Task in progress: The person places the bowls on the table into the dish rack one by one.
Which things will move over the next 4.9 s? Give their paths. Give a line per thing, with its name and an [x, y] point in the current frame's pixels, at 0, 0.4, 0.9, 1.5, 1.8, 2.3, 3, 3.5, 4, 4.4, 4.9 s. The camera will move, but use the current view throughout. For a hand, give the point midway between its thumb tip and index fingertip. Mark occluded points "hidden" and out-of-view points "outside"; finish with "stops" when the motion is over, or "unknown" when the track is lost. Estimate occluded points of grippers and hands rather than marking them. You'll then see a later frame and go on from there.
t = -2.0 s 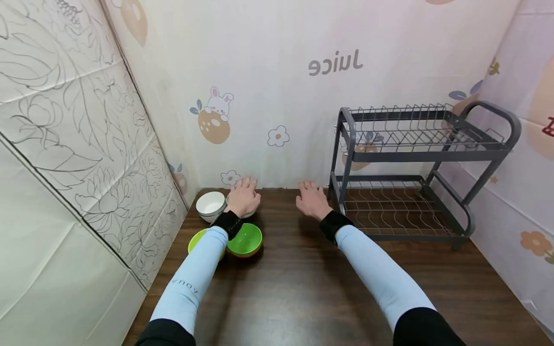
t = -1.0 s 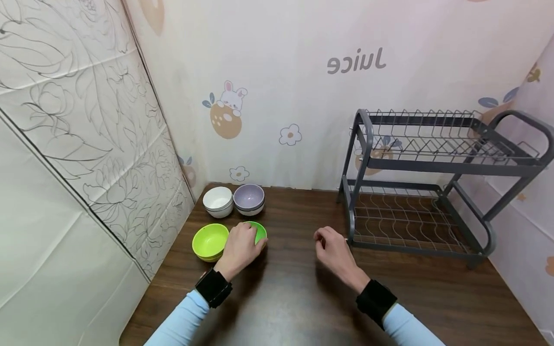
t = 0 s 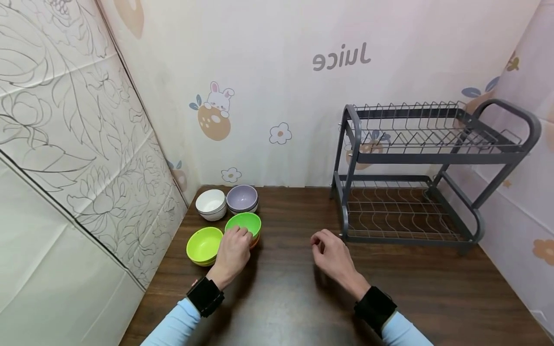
green bowl: [243, 225] [261, 221] [280, 225] [290, 225] [297, 226] [311, 224] [353, 217] [368, 193] [355, 185] stops
left hand: [254, 242] [270, 239] [290, 242] [299, 246] [305, 247] [316, 242] [318, 232] [350, 230] [357, 232] stops
right hand: [321, 246] [309, 247] [305, 245] [309, 248] [314, 249] [324, 245] [378, 236] [389, 205] [374, 185] stops

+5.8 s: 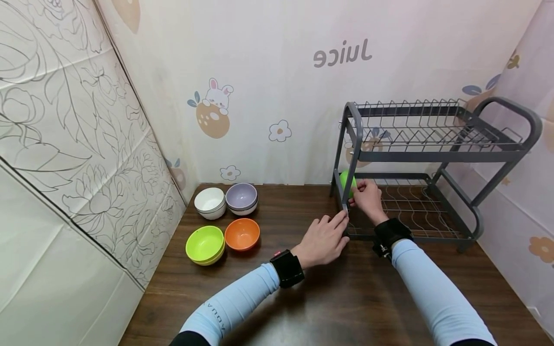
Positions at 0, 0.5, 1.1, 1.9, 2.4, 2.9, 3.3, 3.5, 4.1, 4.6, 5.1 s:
lime green bowl: [205, 243] [205, 243] [205, 243] [205, 243] [205, 239] [205, 236] [213, 228] [218, 226] [240, 225] [259, 222] [281, 219]
left hand: [359, 230] [358, 232] [316, 246] [245, 243] [227, 251] [224, 249] [231, 244] [235, 242] [253, 241] [268, 241] [289, 240]
right hand: [364, 188] [364, 188] [370, 223] [344, 245] [340, 247] stops

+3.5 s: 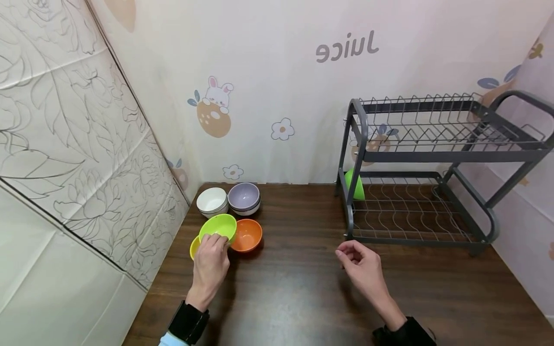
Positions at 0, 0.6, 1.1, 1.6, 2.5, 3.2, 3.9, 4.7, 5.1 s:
lime green bowl: [218, 229] [241, 228] [260, 225] [283, 223] [304, 219] [318, 218] [332, 220] [361, 218] [373, 207]
left hand: [236, 245] [254, 244] [270, 244] [291, 244] [311, 242] [326, 241] [333, 240] [346, 237] [356, 236]
right hand: [347, 252] [350, 252] [349, 252] [347, 254] [349, 248] [344, 243] [348, 242] [382, 238] [396, 225]

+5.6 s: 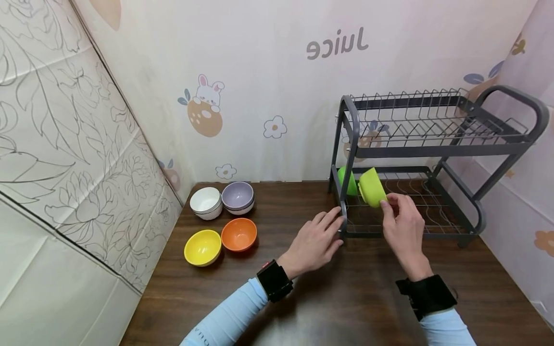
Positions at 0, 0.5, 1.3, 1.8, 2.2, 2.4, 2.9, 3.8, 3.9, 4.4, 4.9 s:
lime green bowl: [372, 187] [375, 177] stops
left hand: [353, 232] [358, 233] [355, 232] [355, 232] [356, 232] [356, 232] [357, 232] [356, 232] [357, 232] [345, 231] [339, 234]
right hand: [396, 200] [397, 182] [392, 177] [390, 175] [389, 174] [389, 175] [389, 175] [390, 171] [390, 173] [381, 200] [349, 231]

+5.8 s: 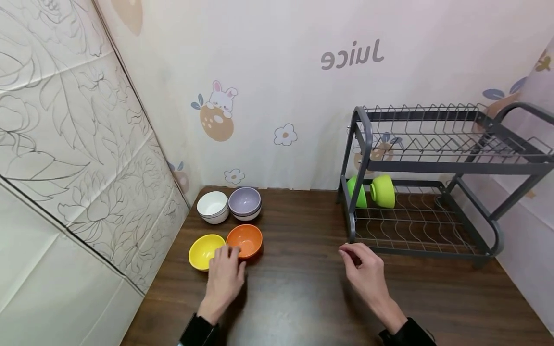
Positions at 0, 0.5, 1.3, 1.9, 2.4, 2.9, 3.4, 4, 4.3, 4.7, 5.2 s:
yellow bowl: [205, 251] [207, 249] [206, 248] [222, 231] [263, 225] [285, 224] [306, 227] [315, 226] [323, 225] [339, 226] [371, 220]
left hand: [250, 258] [223, 266] [219, 264] [234, 251] [273, 246] [293, 246] [314, 252] [325, 253] [332, 254] [338, 247] [349, 239]
right hand: [349, 253] [349, 252] [349, 254] [347, 255] [339, 254] [333, 253] [330, 255] [330, 255] [337, 255] [351, 252] [390, 245]

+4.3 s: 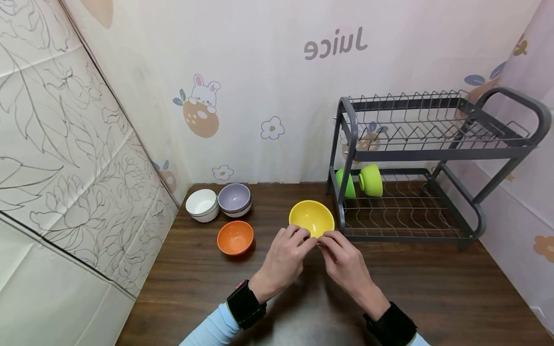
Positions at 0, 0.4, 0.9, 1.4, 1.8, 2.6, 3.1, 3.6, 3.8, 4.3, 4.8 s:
yellow bowl: [312, 218] [327, 219] [358, 211] [368, 201] [378, 189] [400, 175] [395, 179] stops
left hand: [322, 247] [328, 240] [339, 231] [348, 226] [349, 227] [353, 229] stops
right hand: [327, 247] [340, 244] [378, 235] [390, 222] [403, 206] [424, 174] [418, 176] stops

